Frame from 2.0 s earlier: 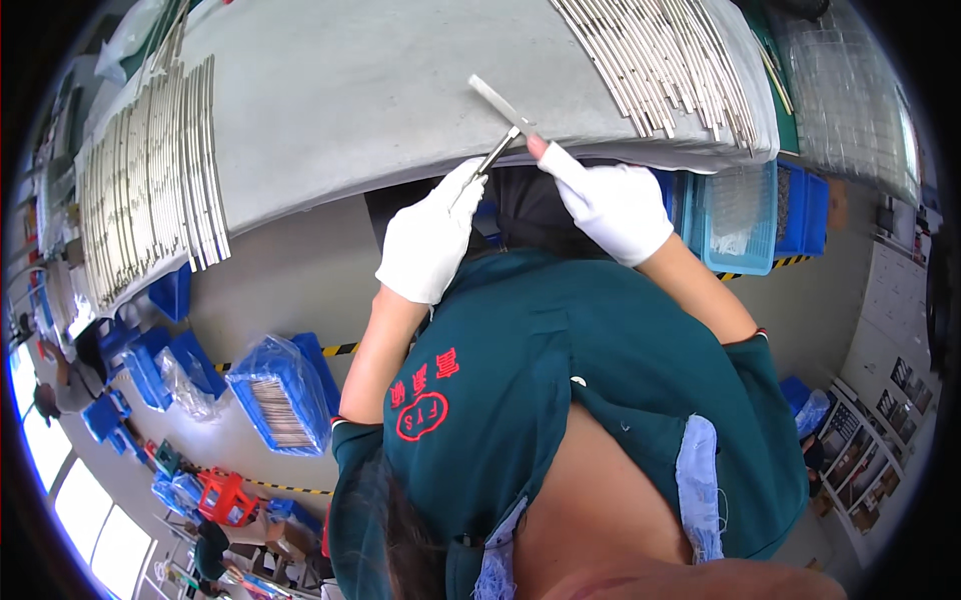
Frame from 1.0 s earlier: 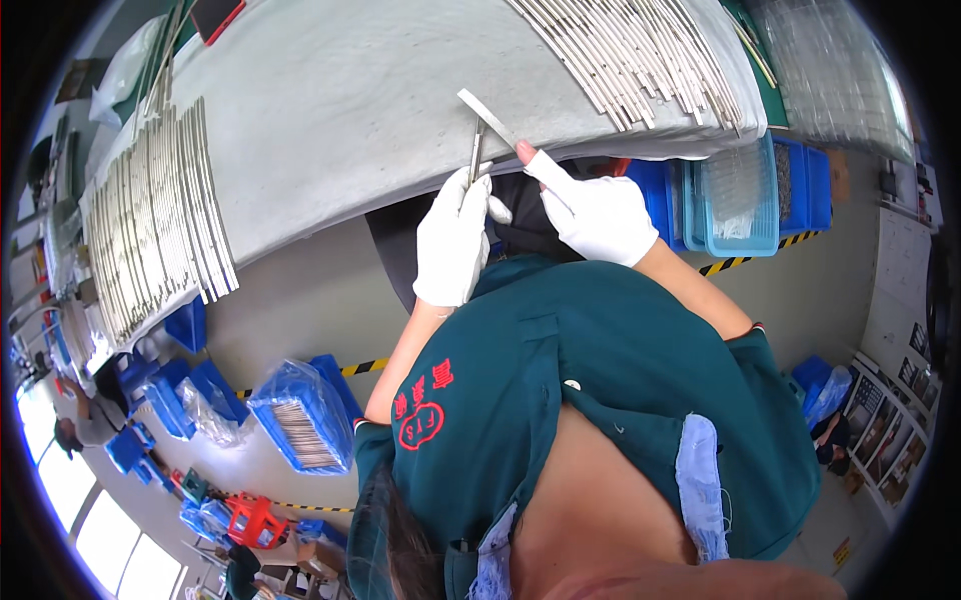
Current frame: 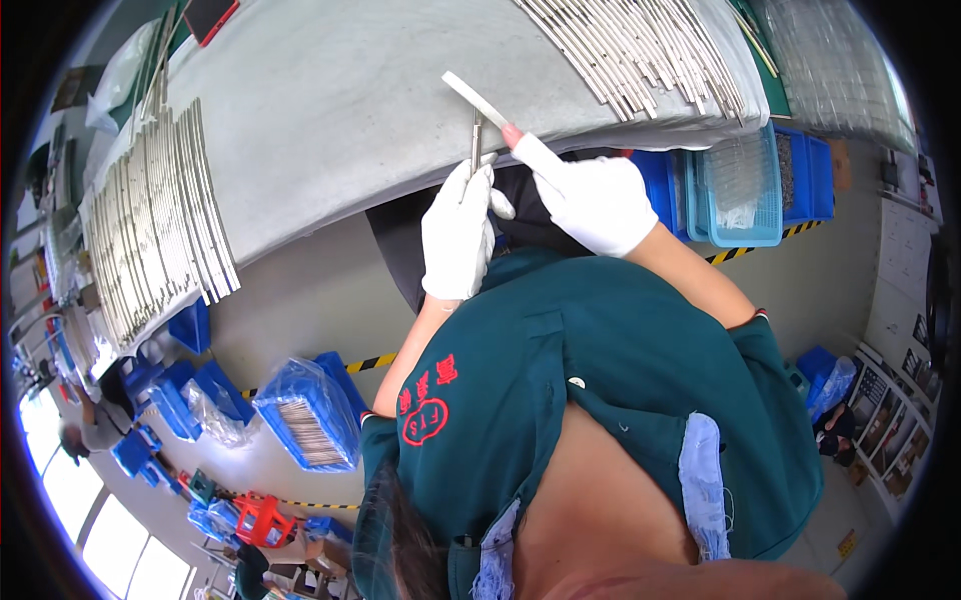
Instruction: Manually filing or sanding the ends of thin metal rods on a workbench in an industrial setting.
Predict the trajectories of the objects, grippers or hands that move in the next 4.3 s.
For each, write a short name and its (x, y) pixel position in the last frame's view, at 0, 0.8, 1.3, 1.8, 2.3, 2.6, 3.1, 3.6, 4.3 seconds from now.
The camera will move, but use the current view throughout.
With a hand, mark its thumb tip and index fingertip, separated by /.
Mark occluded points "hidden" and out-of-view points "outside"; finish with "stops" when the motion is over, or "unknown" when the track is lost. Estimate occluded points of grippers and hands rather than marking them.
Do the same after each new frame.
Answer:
flat metal file with red handle: (485, 108) (487, 122) (493, 84) (475, 117) (503, 145) (497, 86) (508, 147) (519, 91) (514, 94)
thin metal rod: (475, 151) (476, 148) (478, 148) (474, 157) (473, 159) (473, 172) hidden hidden hidden
left hand: (484, 174)/(493, 162) (478, 170)/(495, 159) (482, 173)/(495, 165) (461, 179)/(480, 182) (462, 183)/(479, 186) (471, 197)/(482, 197) (585, 61)/(604, 55) (269, 135)/(219, 137) (335, 208)/(314, 184)
right hand: (555, 180)/(517, 128) (547, 182)/(509, 136) (547, 160)/(521, 107) (559, 176)/(509, 137) (572, 186)/(525, 153) (547, 160)/(526, 107) (535, 185)/(512, 143) (556, 158)/(538, 118) (546, 148)/(534, 114)

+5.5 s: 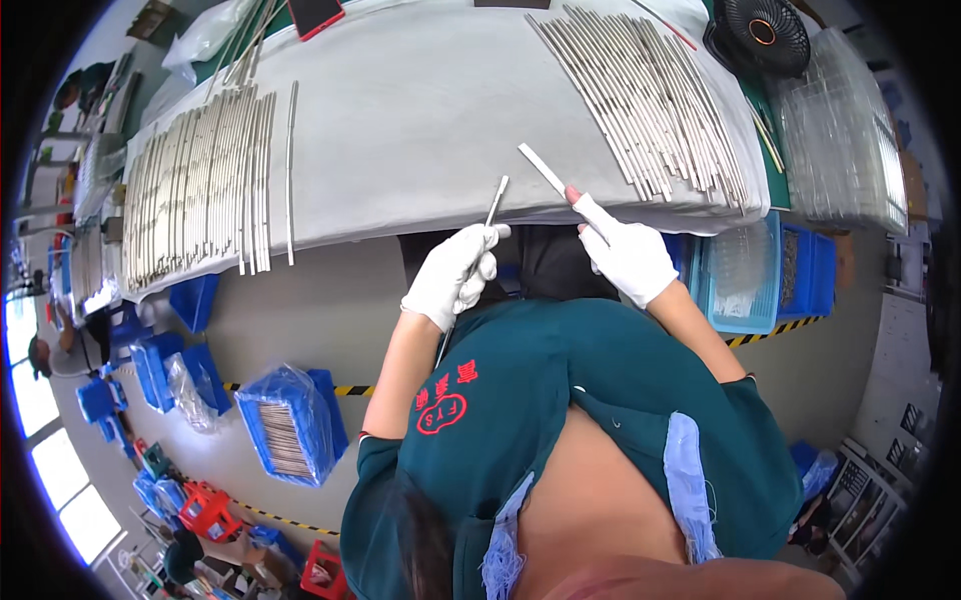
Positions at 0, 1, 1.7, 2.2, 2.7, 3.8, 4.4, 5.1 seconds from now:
flat metal file with red handle: (551, 177) (524, 197) (534, 179) (544, 215) (549, 169) (500, 82) (502, 88) (525, 80)
thin metal rod: (485, 232) (495, 220) (495, 219) (496, 222) (497, 221) (469, 203) (470, 207) (478, 207)
left hand: (486, 232)/(504, 236) (490, 236)/(493, 226) (488, 247)/(493, 225) (490, 240)/(485, 223) (490, 243)/(489, 223) (465, 213)/(460, 180) (459, 218)/(460, 188) (470, 219)/(469, 180)
right hand: (584, 235)/(570, 189) (577, 239)/(545, 211) (582, 232)/(557, 200) (597, 254)/(557, 225) (585, 228)/(571, 185) (503, 178)/(488, 173) (507, 181)/(490, 177) (522, 169)/(507, 172)

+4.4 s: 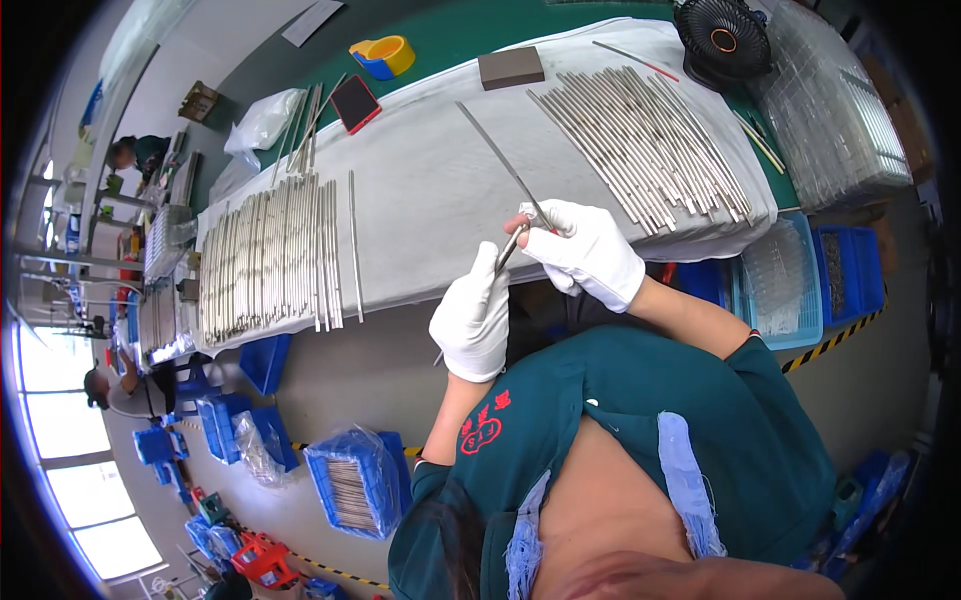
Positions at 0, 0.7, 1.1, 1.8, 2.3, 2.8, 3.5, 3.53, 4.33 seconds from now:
flat metal file with red handle: (505, 163) (522, 153) (522, 152) (526, 152) (528, 154) (525, 192) (544, 225) (549, 232) (599, 253)
thin metal rod: (500, 262) (506, 262) (510, 263) (521, 263) (521, 273) (534, 280) (535, 283) (533, 278) (540, 267)
left hand: (494, 273)/(488, 247) (503, 273)/(495, 241) (511, 276)/(510, 248) (516, 274)/(538, 274) (511, 277)/(546, 283) (526, 296)/(545, 297) (530, 296)/(543, 295) (528, 291)/(540, 289) (529, 278)/(541, 282)
right hand: (520, 236)/(509, 236) (531, 225)/(523, 229) (534, 226)/(527, 226) (536, 223)/(529, 225) (531, 230)/(526, 225) (553, 244)/(543, 257) (573, 265)/(557, 245) (580, 269)/(566, 237) (634, 293)/(611, 266)

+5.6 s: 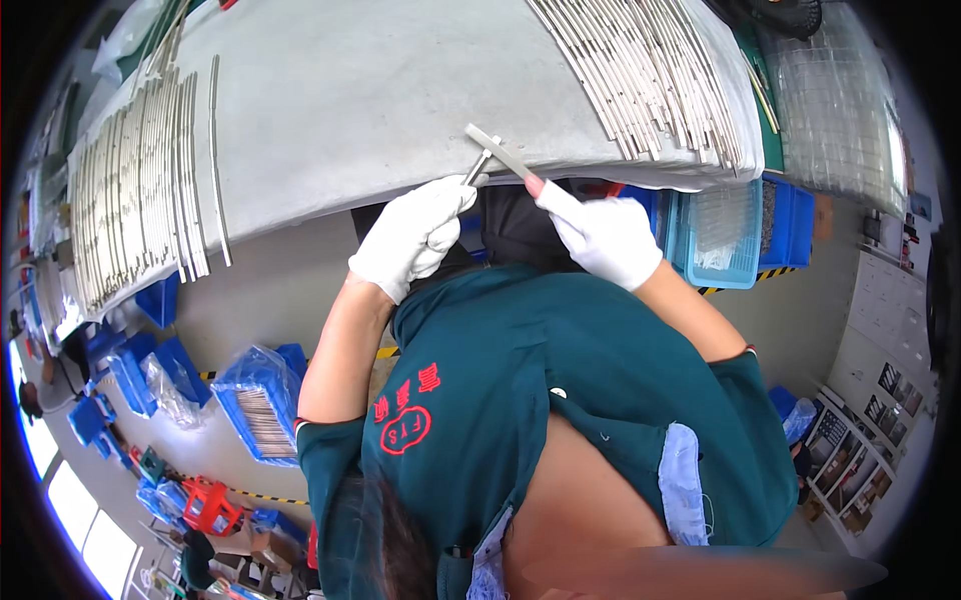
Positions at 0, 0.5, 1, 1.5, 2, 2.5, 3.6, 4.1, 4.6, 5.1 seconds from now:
flat metal file with red handle: (506, 157) (515, 168) (486, 134) (514, 115) (527, 86) (628, 55) (620, 9) (585, 47) (593, 39) (588, 37)
thin metal rod: (473, 174) (475, 173) (474, 170) (478, 169) (497, 178) (433, 185) (498, 172) (439, 167) (468, 195) (468, 203)
left hand: (459, 190)/(473, 193) (462, 192)/(476, 191) (461, 190)/(478, 189) (462, 189)/(478, 190) (484, 206)/(490, 182) (491, 176)/(503, 132) (488, 192)/(494, 191) (425, 192)/(430, 156) (464, 227)/(477, 212) (459, 231)/(481, 232)
right hand: (562, 211)/(530, 176) (563, 219)/(536, 183) (548, 195)/(512, 162) (542, 176)/(530, 127) (531, 160)/(519, 161) (619, 122)/(589, 117) (588, 110)/(561, 113) (565, 123)/(524, 124) (567, 112)/(536, 121) (565, 105)/(538, 113)

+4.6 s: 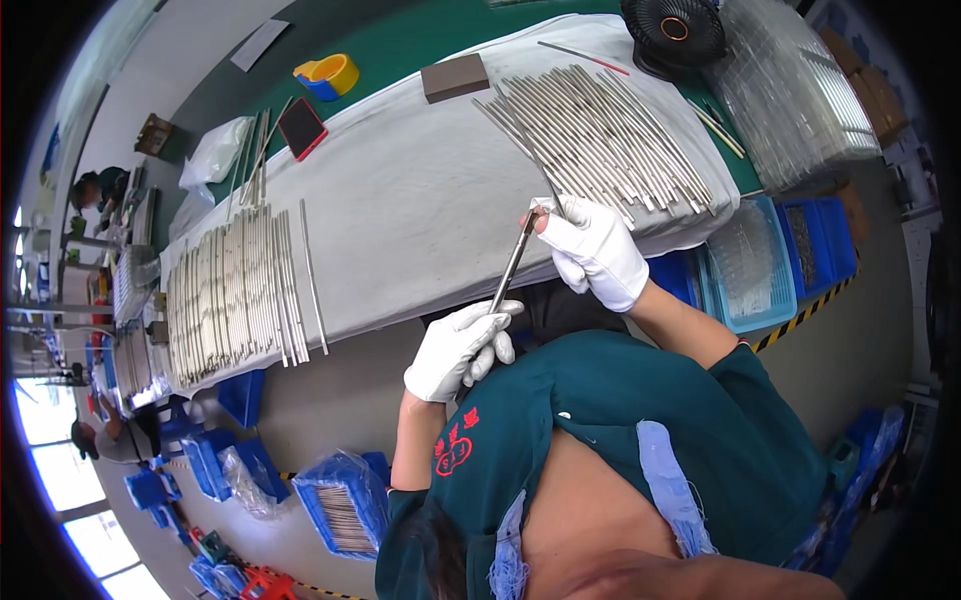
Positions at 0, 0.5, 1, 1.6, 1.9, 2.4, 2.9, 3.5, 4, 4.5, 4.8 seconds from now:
flat metal file with red handle: (541, 162) (537, 162) (499, 187) (512, 244) (505, 249) (515, 246) (515, 246) (536, 224) (529, 235) (501, 240) (497, 250)
thin metal rod: (500, 292) (500, 298) (487, 285) (493, 291) (494, 291) (494, 287) (489, 290) (504, 268) (492, 267) (492, 281) (490, 282)
left hand: (499, 315)/(510, 305) (495, 318)/(514, 318) (485, 298)/(505, 296) (491, 306)/(508, 299) (490, 304)/(504, 296) (491, 301)/(509, 291) (486, 300)/(505, 293) (506, 288)/(519, 282) (487, 296)/(496, 294) (491, 298)/(507, 288) (491, 299)/(505, 290)
right hand: (536, 217)/(524, 229) (533, 213)/(525, 223) (521, 237)/(505, 234) (556, 289)/(531, 250) (551, 293)/(525, 258) (558, 295)/(532, 258) (558, 298)/(535, 259) (577, 272)/(556, 241) (560, 280)/(547, 261) (546, 295)/(519, 254) (543, 302)/(516, 260)

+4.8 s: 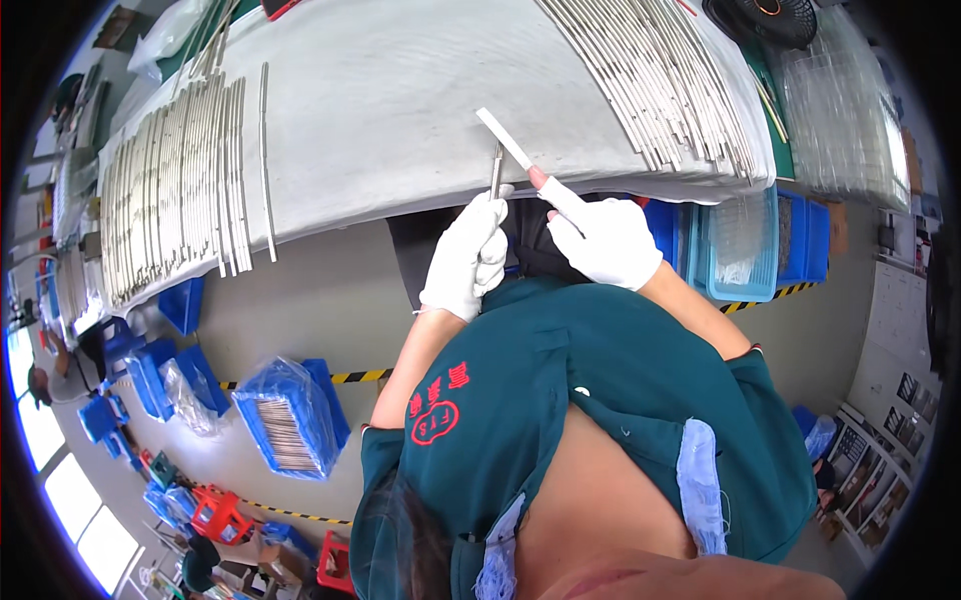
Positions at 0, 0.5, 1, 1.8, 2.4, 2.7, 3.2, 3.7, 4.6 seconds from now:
flat metal file with red handle: (514, 148) (526, 142) (504, 155) (502, 160) (497, 145) (520, 142) (564, 145) (711, 131) (581, 106)
thin metal rod: (494, 184) (495, 186) (492, 197) (490, 198) (492, 194) (490, 197) (480, 203) (516, 133) hidden
left hand: (494, 205)/(509, 198) (495, 208)/(507, 205) (487, 211)/(502, 213) (486, 214)/(503, 211) (487, 214)/(503, 216) (485, 213)/(505, 203) (477, 220)/(489, 241) (538, 162)/(575, 150) (283, 239)/(251, 227)
right hand: (556, 221)/(536, 165) (568, 216)/(545, 165) (556, 226)/(527, 176) (554, 231)/(521, 176) (543, 222)/(514, 169) (557, 216)/(537, 167) (577, 220)/(569, 176) (701, 172)/(692, 137) (596, 172)/(577, 139)

